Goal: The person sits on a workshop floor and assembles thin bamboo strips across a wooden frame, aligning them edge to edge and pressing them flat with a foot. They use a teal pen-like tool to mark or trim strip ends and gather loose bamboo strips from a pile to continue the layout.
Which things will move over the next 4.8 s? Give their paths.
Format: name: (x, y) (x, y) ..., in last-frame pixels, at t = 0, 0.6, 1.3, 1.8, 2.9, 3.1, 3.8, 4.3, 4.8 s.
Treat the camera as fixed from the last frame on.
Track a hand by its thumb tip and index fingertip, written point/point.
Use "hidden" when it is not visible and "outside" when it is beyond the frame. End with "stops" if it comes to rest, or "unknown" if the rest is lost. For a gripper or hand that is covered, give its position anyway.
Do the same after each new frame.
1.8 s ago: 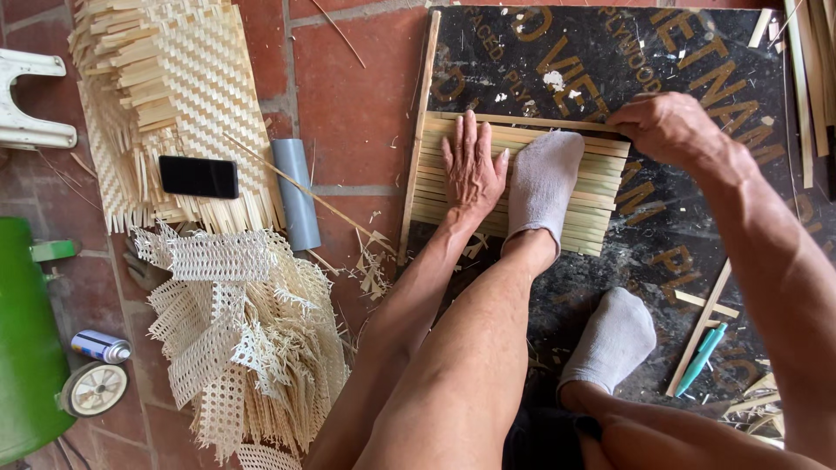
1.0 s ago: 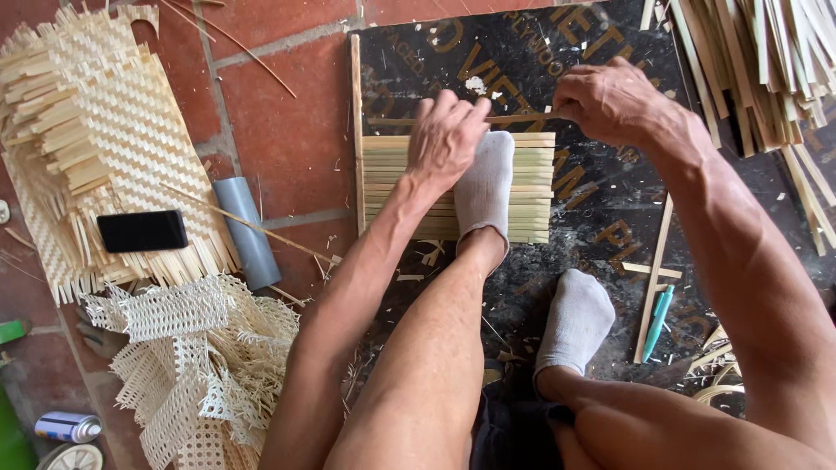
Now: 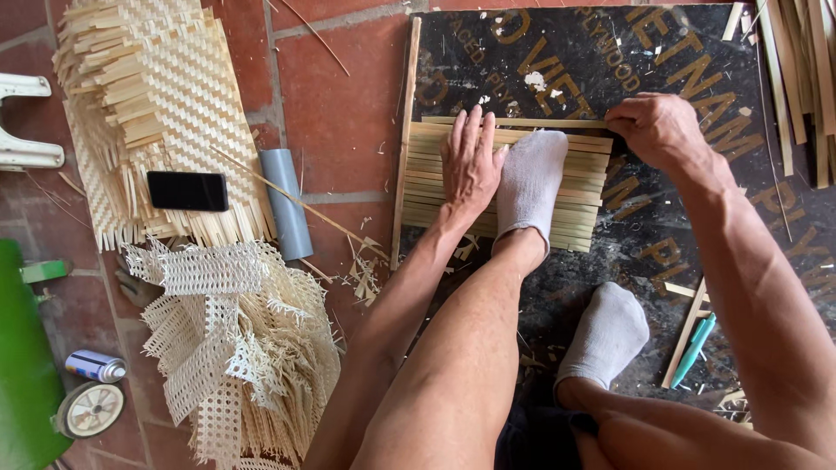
bamboo measuring strip: (690, 320) (690, 320) (731, 298) (679, 198) (642, 204) (625, 202) (648, 215) (632, 205) (628, 201)
left hand: (503, 146)/(485, 116) (497, 157)/(478, 122) (493, 164)/(486, 128) (484, 158)/(506, 122) (575, 163)/(572, 150) (572, 158)/(575, 143) (565, 190)/(579, 139) (557, 194)/(565, 144) (547, 198)/(563, 143)
right hand: (609, 119)/(607, 118) (601, 136)/(602, 125) (673, 323)/(683, 331) (585, 234)/(591, 207) (547, 250)/(562, 208) (553, 240)/(566, 210) (547, 274)/(563, 268) (540, 292)/(555, 283) (545, 288)/(554, 281)

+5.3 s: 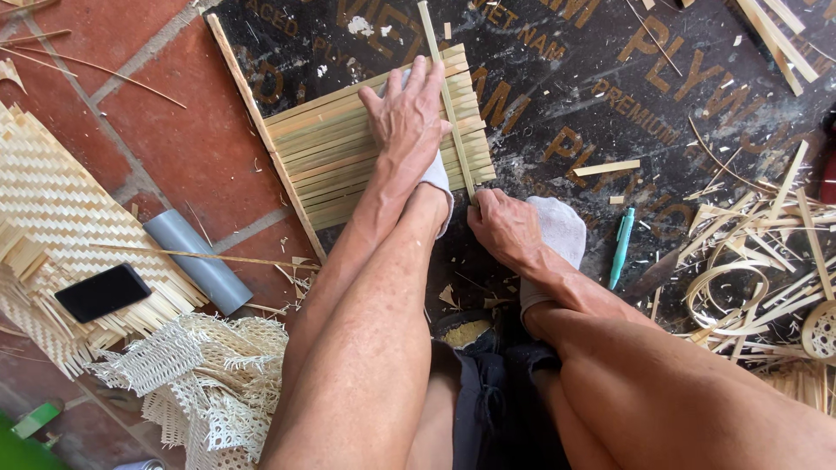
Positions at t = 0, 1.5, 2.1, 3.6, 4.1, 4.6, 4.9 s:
teal pen: (620, 248) (620, 248) (620, 248) (628, 191) (465, 62) (465, 179) (485, 188)
left hand: (447, 131)/(434, 60) (452, 135)/(436, 64) (452, 135)/(437, 65) (443, 102)/(434, 54) (437, 80)/(432, 57) (437, 95)/(433, 55) (438, 86)/(434, 49)
right hand: (472, 209)/(482, 205) (476, 208)/(489, 209) (474, 205)/(488, 207) (623, 189)/(622, 188) (470, 71)/(472, 51) (485, 176)/(485, 164) (498, 188)/(500, 177)

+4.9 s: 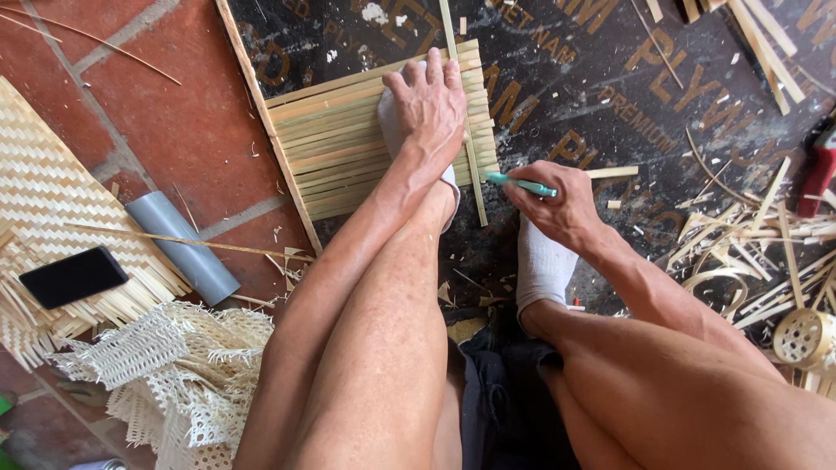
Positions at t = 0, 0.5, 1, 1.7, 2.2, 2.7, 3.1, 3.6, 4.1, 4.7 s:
bamboo measuring strip: (464, 112) (465, 111) (464, 111) (608, 93) stops
teal pen: (522, 184) (477, 17) (531, 173) (621, 151) hidden hidden hidden hidden hidden (630, 165)
left hand: (448, 88)/(446, 51) (442, 99)/(445, 61) (456, 130)/(449, 58) (377, 117)/(367, 96) (405, 176)/(395, 159) (408, 170)/(401, 150) (384, 213)/(375, 195) (387, 212)/(375, 195) (375, 217)/(373, 199) (421, 168)/(421, 166)
right hand: (505, 191)/(507, 180) (470, 17)/(474, 19) (506, 159)/(515, 167) (605, 159)/(628, 143) (454, 76)/(433, 47) (458, 149)/(440, 69) (469, 169)/(413, 86) (446, 122)/(403, 97) (440, 125)/(446, 113) (453, 134)/(451, 114)

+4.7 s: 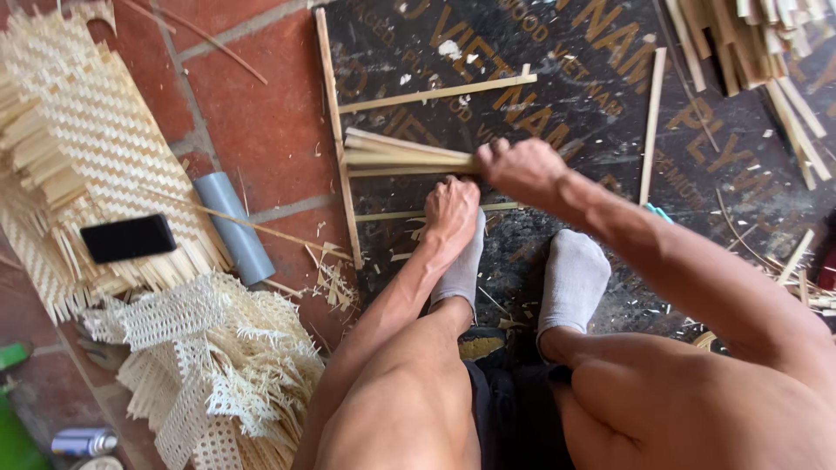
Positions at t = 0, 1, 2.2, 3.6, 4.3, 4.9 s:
bunch of bamboo strips: (434, 157) (475, 169) outside hidden hidden hidden
left hand: (463, 196)/(463, 194) (328, 228)/(323, 217) (389, 220)/(383, 207) (422, 230)/(409, 207) (422, 242)/(406, 214) (420, 244)/(403, 217)
right hand: (499, 170)/(500, 151) (539, 167)/(544, 163) outside (527, 190)/(507, 186) (513, 200)/(514, 193) (511, 210)/(512, 205)

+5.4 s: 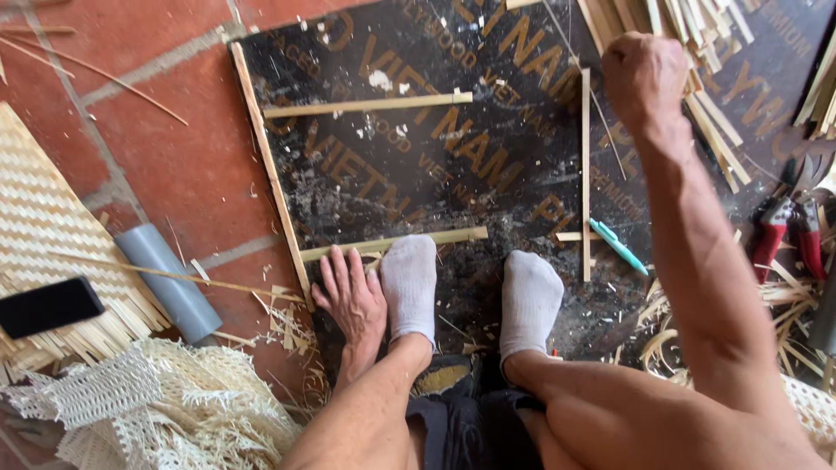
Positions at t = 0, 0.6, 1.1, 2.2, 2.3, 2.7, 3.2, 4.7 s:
thin bamboo strip: hidden (515, 51) (389, 219) (390, 230) stops
thin bamboo strip: hidden hidden hidden (567, 26) hidden hidden hidden (387, 221)
left hand: (371, 272)/(351, 250) (374, 261)/(346, 242) (376, 249)/(340, 231) (376, 254)/(350, 232) stops
right hand: (615, 57)/(607, 70) (579, 126)/(579, 132) (472, 205)/(467, 198) (625, 82)/(626, 82) (612, 88)/(624, 87) (637, 66)/(648, 76) (639, 75)/(638, 89) (590, 83)/(589, 65)

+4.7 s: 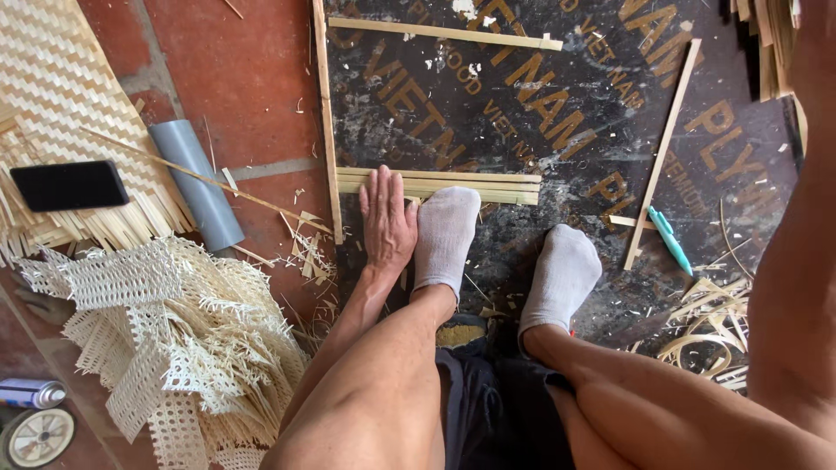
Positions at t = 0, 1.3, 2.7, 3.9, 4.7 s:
thin bamboo strip: hidden hidden (445, 146) (434, 164) (434, 164)
left hand: (414, 203)/(394, 173) (407, 202)/(388, 174) (421, 175)/(385, 150) (415, 186)/(381, 160) (423, 169)/(386, 144)
right hand: (700, 64)/(704, 43) (589, 143)/(582, 119) (561, 143)/(525, 137) (734, 9)/(733, 8) (580, 128)/(573, 120)

